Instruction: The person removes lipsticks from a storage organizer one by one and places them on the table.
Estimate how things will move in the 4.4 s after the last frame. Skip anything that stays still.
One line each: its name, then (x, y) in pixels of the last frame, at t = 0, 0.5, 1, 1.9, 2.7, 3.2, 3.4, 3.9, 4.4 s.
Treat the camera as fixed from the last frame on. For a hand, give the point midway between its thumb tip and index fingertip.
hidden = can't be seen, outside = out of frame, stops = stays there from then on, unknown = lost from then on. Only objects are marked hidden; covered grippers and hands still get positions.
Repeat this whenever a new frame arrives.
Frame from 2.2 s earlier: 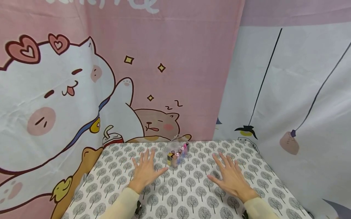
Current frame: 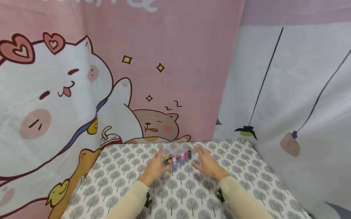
clear plastic lipstick organizer: (177, 156) (178, 160) (177, 163) (178, 171) (180, 175) (181, 176) stops
black lipstick: (190, 155) (192, 162) (193, 166) (194, 174) (196, 177) (197, 180) (198, 181) stops
hot pink lipstick: (186, 156) (187, 164) (188, 167) (189, 176) (190, 180) (191, 182) stops
left hand: (170, 157) (169, 159) (167, 161) (168, 167) (169, 171) (170, 172) stops
right hand: (197, 156) (193, 154) (192, 158) (193, 165) (195, 169) (196, 171) stops

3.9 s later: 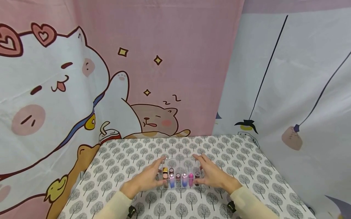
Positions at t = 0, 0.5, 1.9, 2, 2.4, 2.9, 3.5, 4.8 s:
right hand: (196, 168) (197, 167) (200, 173) (200, 174) (199, 175) (199, 175) (200, 173) (200, 168)

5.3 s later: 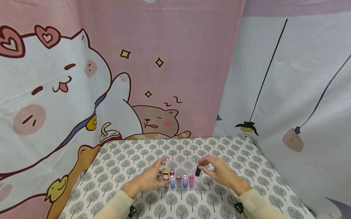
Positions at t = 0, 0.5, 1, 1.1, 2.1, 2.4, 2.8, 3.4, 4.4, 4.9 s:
black lipstick: (199, 171) (200, 167) (201, 164) (202, 163) (206, 159) (208, 160) (210, 161) (212, 162) stops
right hand: (203, 166) (205, 163) (207, 159) (207, 159) (212, 155) (213, 155) (215, 156) (216, 157) stops

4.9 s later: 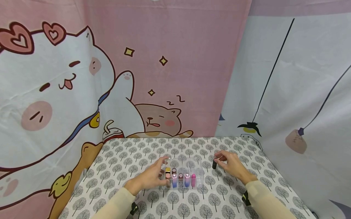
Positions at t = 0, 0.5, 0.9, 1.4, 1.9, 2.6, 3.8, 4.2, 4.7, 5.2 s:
right hand: (219, 159) (219, 158) (218, 157) (214, 158) (210, 161) (206, 165) (200, 173) (198, 175) (197, 177) (197, 177)

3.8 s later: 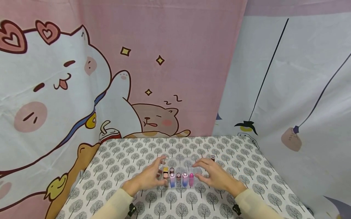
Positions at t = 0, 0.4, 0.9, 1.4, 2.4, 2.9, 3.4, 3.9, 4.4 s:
hot pink lipstick: (191, 179) (191, 179) (191, 179) (192, 179) (191, 178) (192, 174) (194, 171) (197, 168) (202, 165)
right hand: (198, 172) (196, 174) (195, 176) (195, 176) (195, 175) (196, 172) (198, 168) (201, 164) (207, 161)

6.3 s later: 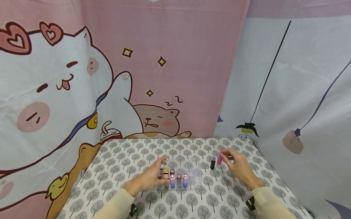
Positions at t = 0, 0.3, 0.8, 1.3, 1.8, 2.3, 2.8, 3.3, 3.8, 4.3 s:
right hand: (225, 155) (225, 156) (224, 156) (224, 158) (224, 158) (224, 159) (224, 160) (224, 158) (222, 156) (217, 158)

